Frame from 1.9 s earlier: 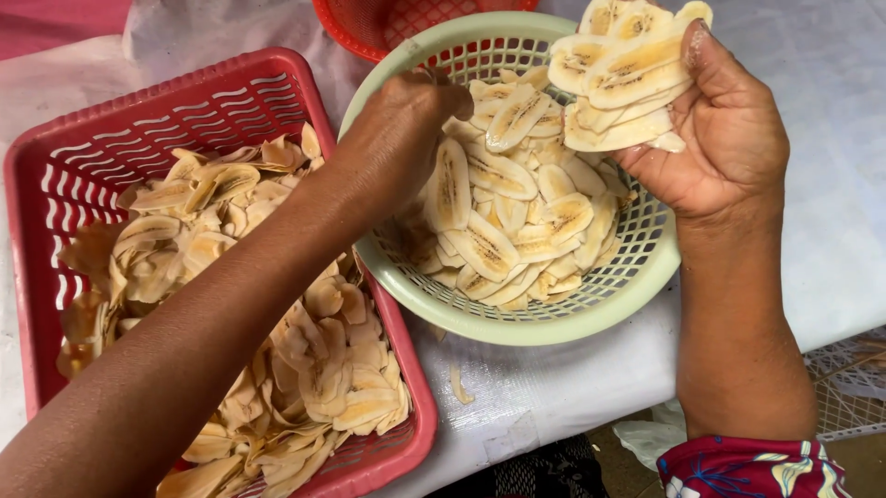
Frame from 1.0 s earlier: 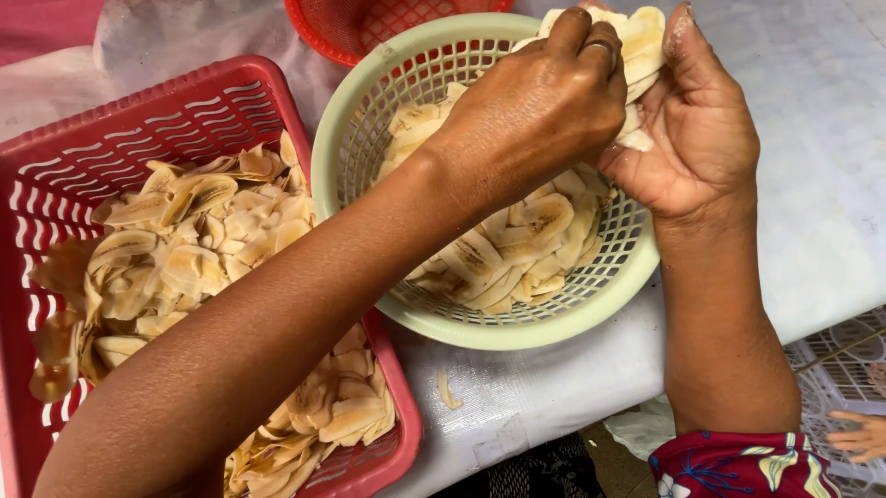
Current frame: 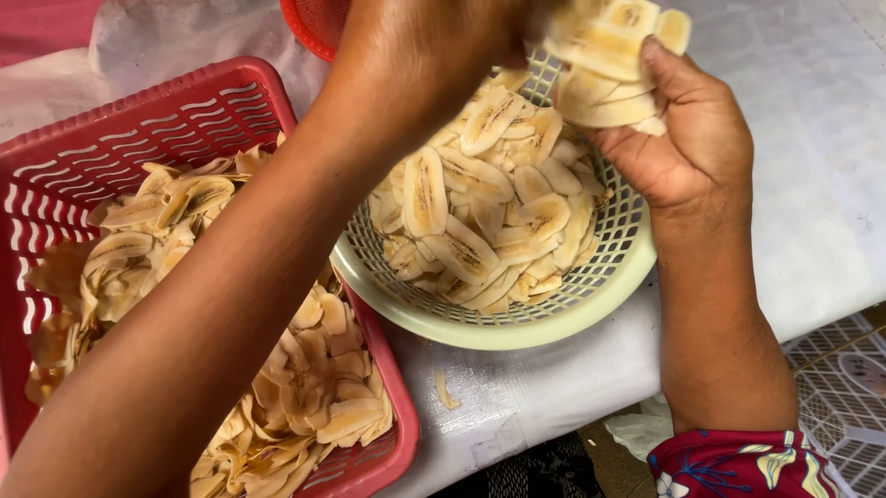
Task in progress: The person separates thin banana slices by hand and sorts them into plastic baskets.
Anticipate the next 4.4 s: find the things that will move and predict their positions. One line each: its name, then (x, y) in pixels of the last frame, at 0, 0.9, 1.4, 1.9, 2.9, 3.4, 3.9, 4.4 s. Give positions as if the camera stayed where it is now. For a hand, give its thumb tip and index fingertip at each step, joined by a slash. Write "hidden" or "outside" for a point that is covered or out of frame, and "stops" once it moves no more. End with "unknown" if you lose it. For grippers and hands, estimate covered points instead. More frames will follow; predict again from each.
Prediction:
small stack of banana slices: (616, 66) (612, 75) (595, 84) (624, 64) (594, 108) (600, 90) (624, 62) (669, 42)
right hand: (654, 37)/(613, 7) (692, 16)/(599, 6) (650, 30)/(581, 19) (695, 17)/outside (638, 48)/(577, 47) (645, 38)/(578, 36) (695, 15)/outside (764, 10)/outside

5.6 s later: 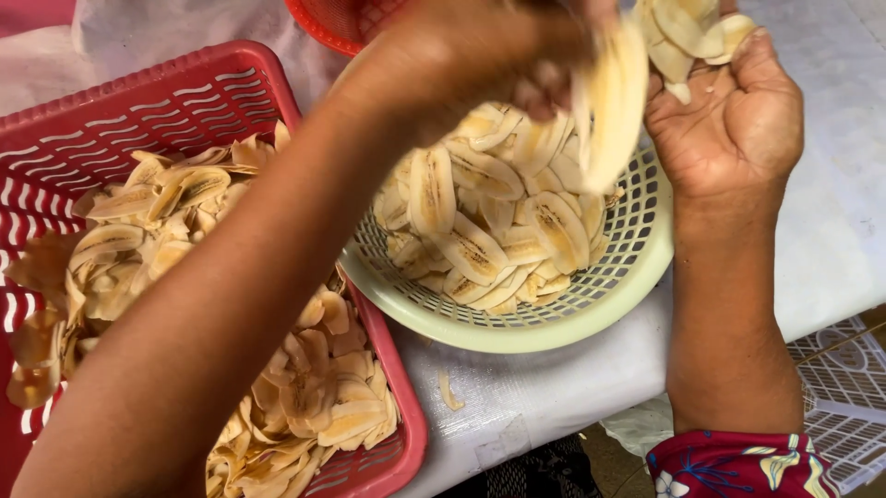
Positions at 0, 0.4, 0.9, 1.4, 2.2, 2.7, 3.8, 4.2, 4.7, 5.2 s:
small stack of banana slices: (688, 35) (686, 35) (608, 78) (573, 81) (376, 175) (358, 215) (387, 249) (390, 245) (407, 224) (376, 145)
left hand: (580, 33)/(577, 41) (542, 73)/(556, 62) (579, 42)/(591, 1) (523, 14)/(527, 13) (358, 192)/(355, 136) (321, 230)/(344, 186) (335, 217)/(384, 211) (327, 212)/(378, 202) (392, 244)/(405, 198) (348, 176)/(362, 104)
right hand: (759, 34)/outside (771, 20)/outside (689, 19)/outside (642, 61)/(634, 56) (638, 142)/(623, 118) (638, 165)/(636, 94) (421, 255)/(424, 251) (451, 283)/(456, 279) (497, 148)/(508, 135) (491, 244)/(487, 212)

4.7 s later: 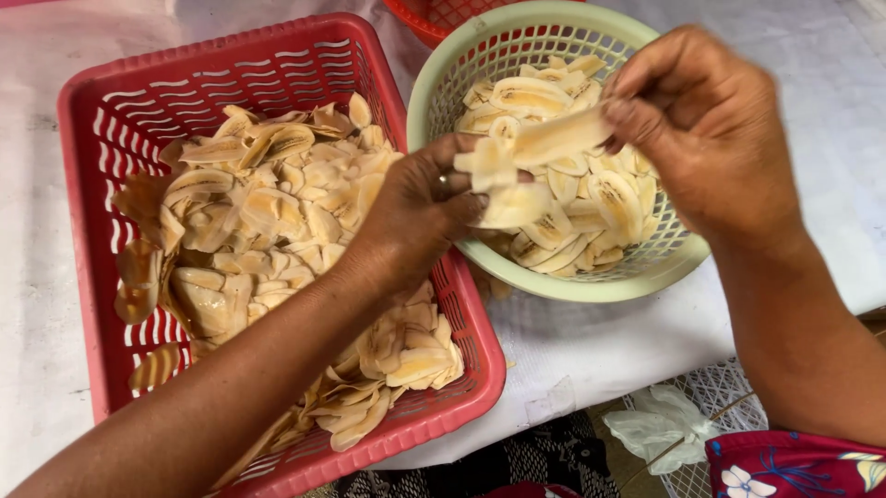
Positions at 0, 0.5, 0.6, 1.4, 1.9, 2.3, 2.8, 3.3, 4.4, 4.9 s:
small stack of banana slices: (501, 180) (481, 108) (480, 115) (479, 132) (435, 95) (494, 119) (483, 105) (432, 77) (509, 78) (550, 101)
left hand: (486, 197)/(500, 157) (455, 132)/(470, 72) (458, 132)/(469, 75) (466, 111)/(481, 100) (435, 106)/(441, 82) (526, 141)/(506, 108) (497, 136)/(490, 106) (447, 112)/(444, 76) (504, 64)/(508, 58) (558, 68)/(550, 85)
right hand: (612, 107)/(625, 96) (561, 211)/(558, 184) (563, 213)/(555, 173) (542, 168)/(547, 158) (607, 105)/(615, 92) (534, 162)/(524, 118) (543, 147)/(540, 103) (581, 140)/(577, 109) (554, 175)/(545, 160) (573, 100)/(580, 89)

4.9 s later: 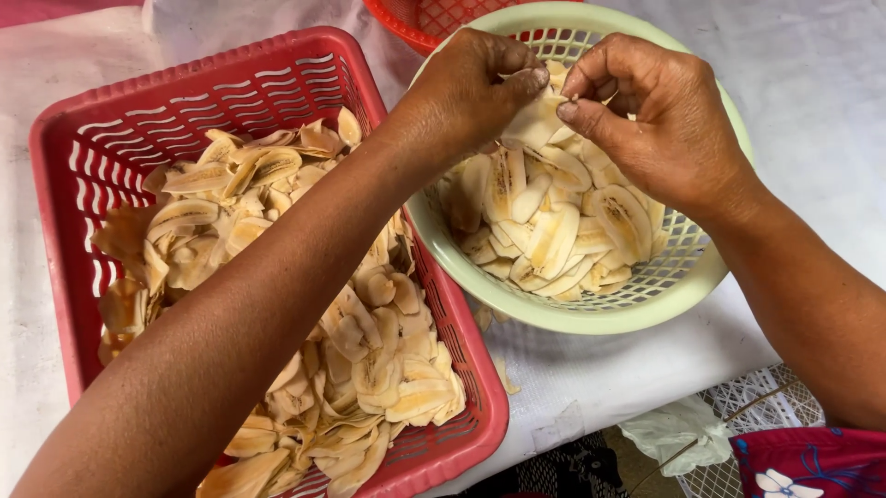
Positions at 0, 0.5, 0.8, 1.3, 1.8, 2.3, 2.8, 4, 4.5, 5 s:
large handful of banana slices: hidden hidden hidden hidden hidden (299, 184) (320, 198) (466, 193) (421, 194) (331, 166)
thin oval banana slice: hidden hidden hidden hidden hidden hidden hidden (457, 247) (420, 252) (348, 230)
left hand: (544, 78)/(538, 96) (556, 116)/(550, 119) (500, 127)/(518, 96) (322, 137)/(347, 137) (304, 194)/(338, 175) (252, 149)/(281, 148) (280, 157)/(293, 150) (322, 51)/(501, 85) (326, 106)/(494, 123) (154, 104)/(358, 81)
right hand: (560, 114)/(567, 102) (629, 161)/(613, 148) (621, 148)/(587, 126) (569, 182)/(553, 151) (388, 207)/(364, 188) (328, 233)/(346, 180) (343, 257)/(327, 182) (513, 192)/(442, 140) (487, 90)/(461, 61) (481, 51)/(481, 42)

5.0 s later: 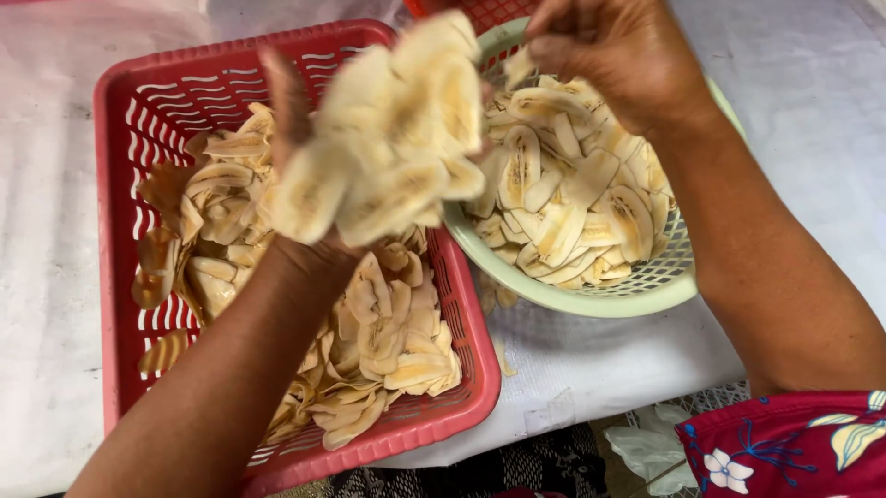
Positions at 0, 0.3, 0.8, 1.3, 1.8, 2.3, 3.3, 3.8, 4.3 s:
large handful of banana slices: (388, 138) (395, 136) (411, 144) (416, 131) (409, 136) (362, 104) (414, 129) (376, 117) (361, 116)
thin oval banana slice: (395, 198) (402, 192) (422, 194) (430, 206) (440, 174) (497, 124) hidden hidden hidden
left hand: (249, 65)/(422, 66) (252, 58)/(416, 58) (304, 77)/(441, 76) (316, 89)/(442, 78) (308, 87)/(432, 68) (219, 56)/(355, 23) (290, 64)/(438, 55) (250, 48)/(413, 33) (230, 46)/(388, 22)
right hand: (527, 55)/(529, 46) (492, 114)/(487, 106) (506, 87)/(501, 78) (436, 256)/(424, 201) (464, 157)/(456, 155) (531, 91)/(522, 91) (500, 126)/(487, 116) (567, 17)/(564, 32) (504, 169)/(490, 164)

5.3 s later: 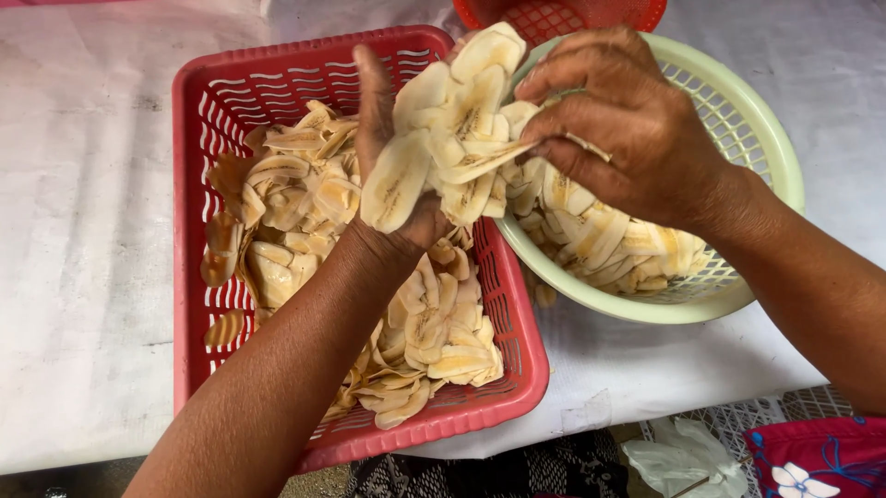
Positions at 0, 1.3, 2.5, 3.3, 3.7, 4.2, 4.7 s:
large handful of banana slices: (450, 131) (421, 121) (450, 122) (440, 106) (446, 92) (461, 131) (466, 130)
left hand: (347, 71)/(476, 60) (315, 56)/(452, 42) (348, 67)/(456, 65) (371, 60)/(437, 36) (417, 72)/(460, 49) (381, 72)/(474, 70) (360, 68)/(496, 55)
right hand: (532, 152)/(536, 139) (561, 53)/(551, 19) (486, 132)/(487, 118) (514, 117)/(503, 105) (474, 149)/(474, 145) (516, 133)/(505, 115) (531, 112)/(519, 68)

